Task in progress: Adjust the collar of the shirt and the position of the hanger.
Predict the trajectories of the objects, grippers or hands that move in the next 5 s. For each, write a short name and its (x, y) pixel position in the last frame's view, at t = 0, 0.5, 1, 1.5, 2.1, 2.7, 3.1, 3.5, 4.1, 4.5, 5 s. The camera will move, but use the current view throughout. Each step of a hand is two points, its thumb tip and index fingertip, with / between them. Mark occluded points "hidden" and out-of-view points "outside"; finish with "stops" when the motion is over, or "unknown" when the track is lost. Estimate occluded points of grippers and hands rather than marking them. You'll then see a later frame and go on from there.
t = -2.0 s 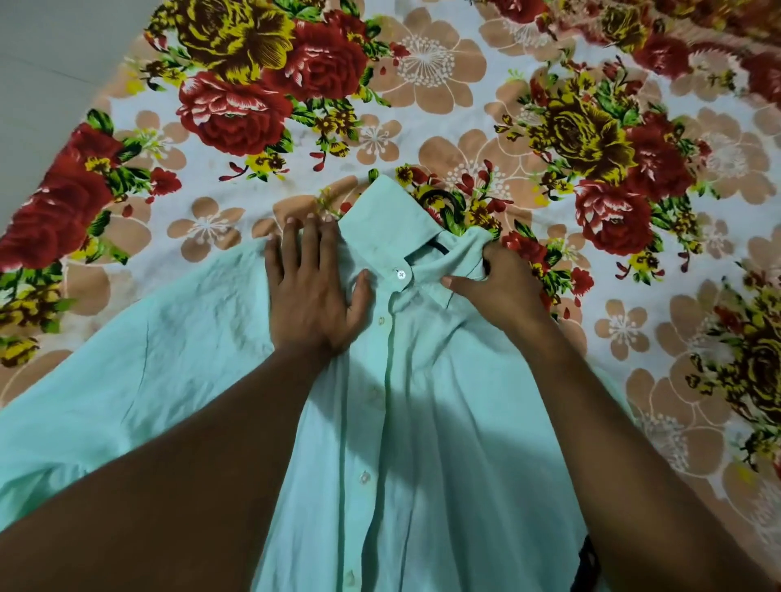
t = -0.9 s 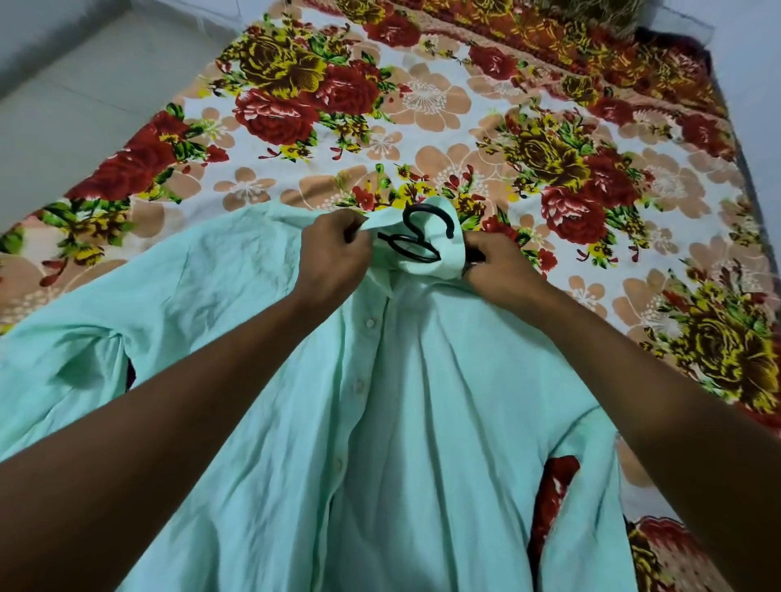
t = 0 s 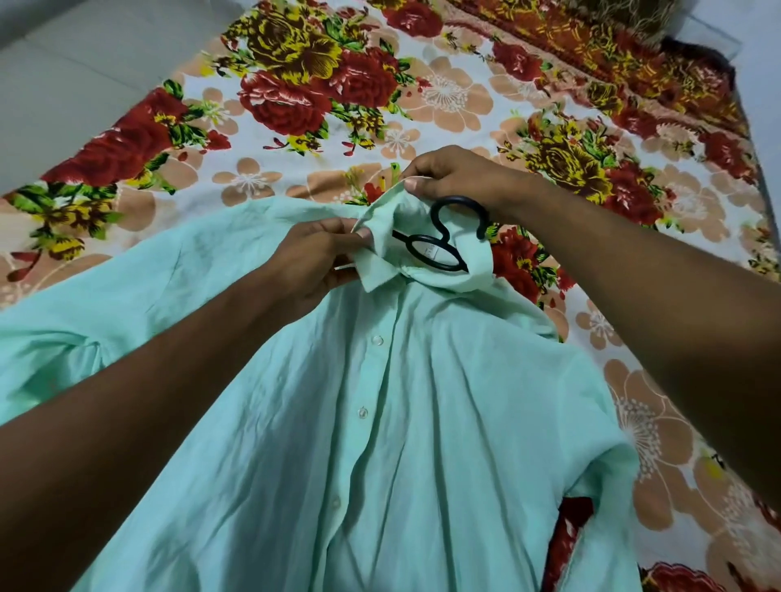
black plastic hanger: (433, 254) (435, 256) (421, 262) (421, 273) (426, 273) (440, 233) (431, 238) (433, 241) stops
left hand: (370, 240)/(378, 238) (345, 269)/(363, 240) (442, 214)/(420, 224) (447, 205)/(433, 212) (413, 273)/(437, 188) (402, 222)/(393, 207) (396, 244)/(387, 219) (410, 204)/(398, 189) (405, 225)/(392, 209) (404, 220)/(389, 218) (407, 248)/(381, 225)
right hand: (408, 184)/(413, 199) (437, 217)/(438, 222) (460, 215)/(458, 213) (481, 245)/(476, 253) (517, 240)/(498, 247) (502, 236)/(513, 218) (491, 240)/(502, 219) (472, 241)/(485, 227) (483, 244)/(500, 229) (484, 240)/(490, 218) (495, 278)/(505, 252)

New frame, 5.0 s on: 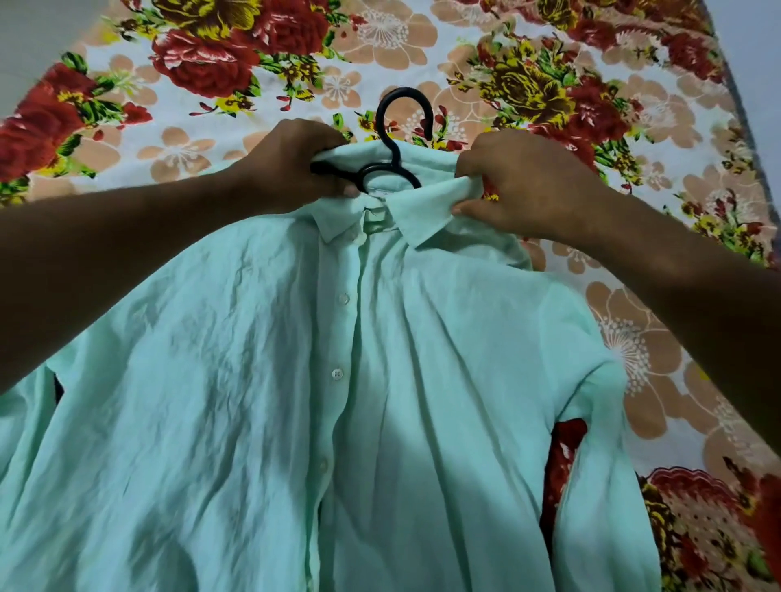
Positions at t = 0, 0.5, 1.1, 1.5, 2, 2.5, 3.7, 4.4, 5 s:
black plastic hanger: (388, 184) (386, 193) (477, 8) hidden hidden hidden hidden hidden hidden
left hand: (357, 195)/(326, 175) (323, 211)/(323, 167) (319, 23)/outside unknown
right hand: (455, 211)/(462, 182) (430, 209)/(443, 160) (557, 95)/(556, 53) unknown

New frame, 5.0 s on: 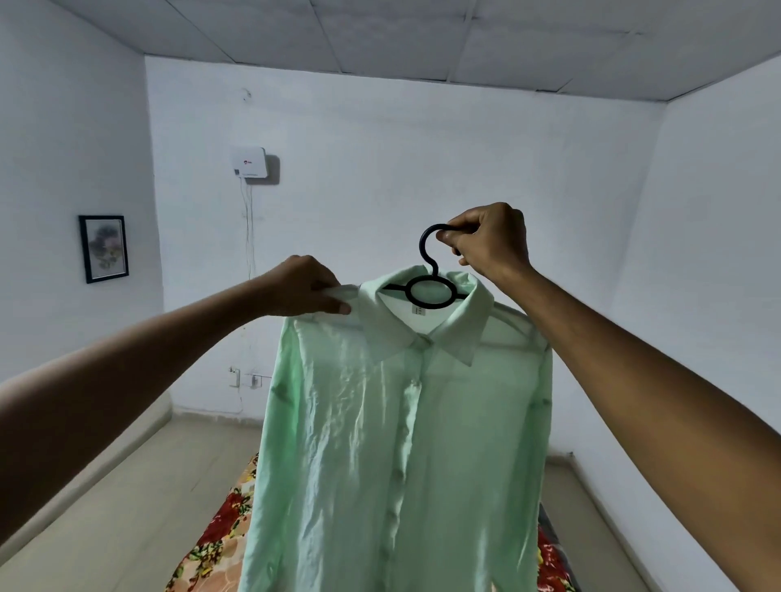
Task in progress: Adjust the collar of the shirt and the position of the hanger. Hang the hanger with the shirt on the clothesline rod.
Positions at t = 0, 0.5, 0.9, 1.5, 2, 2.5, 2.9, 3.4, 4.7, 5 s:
mint green button-up shirt: (403, 452) (397, 454) (395, 452) (404, 456) (387, 476) outside hidden hidden hidden hidden
black plastic hanger: (431, 293) (422, 299) (422, 300) (430, 305) (381, 315) outside hidden hidden hidden hidden
left hand: (345, 310)/(329, 302) (354, 337)/(361, 287) (407, 303)/(410, 276) (386, 326)/(398, 299) (296, 330)/(297, 330) outside unknown
right hand: (442, 234)/(449, 230) (430, 239)/(437, 237) (427, 243)/(434, 240) (434, 247)/(444, 246) (383, 256)/(392, 253) (99, 378)/(82, 359) unknown

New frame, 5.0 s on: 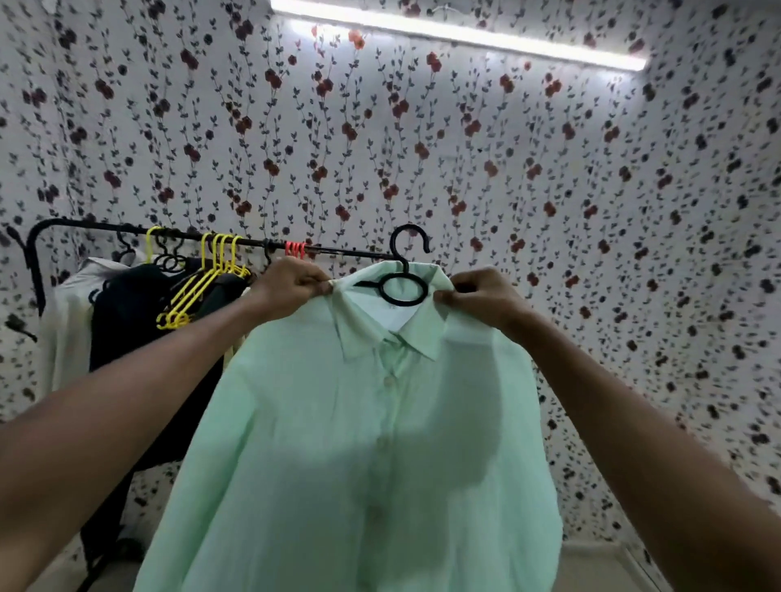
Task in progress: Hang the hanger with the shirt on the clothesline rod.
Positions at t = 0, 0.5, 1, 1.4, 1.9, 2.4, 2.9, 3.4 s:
mint green button-up shirt: (381, 452) (378, 351) (407, 331) (404, 343) (393, 358) (376, 367) (366, 351) (369, 354)
black plastic hanger: (403, 289) (386, 256) (407, 259) (389, 276) (391, 282) (368, 290) (358, 271) (359, 279)
left hand: (326, 293)/(331, 290) (339, 263)/(341, 262) (338, 267)/(341, 243) (329, 265)/(339, 241) (344, 287)/(345, 258) (329, 275)/(339, 245) stops
right hand: (437, 298)/(443, 304) (406, 260)/(408, 259) (428, 257)/(430, 255) (408, 274)/(410, 271) (405, 284)/(412, 288) (381, 292)/(386, 295) (371, 273)/(375, 276) (373, 279)/(376, 283)

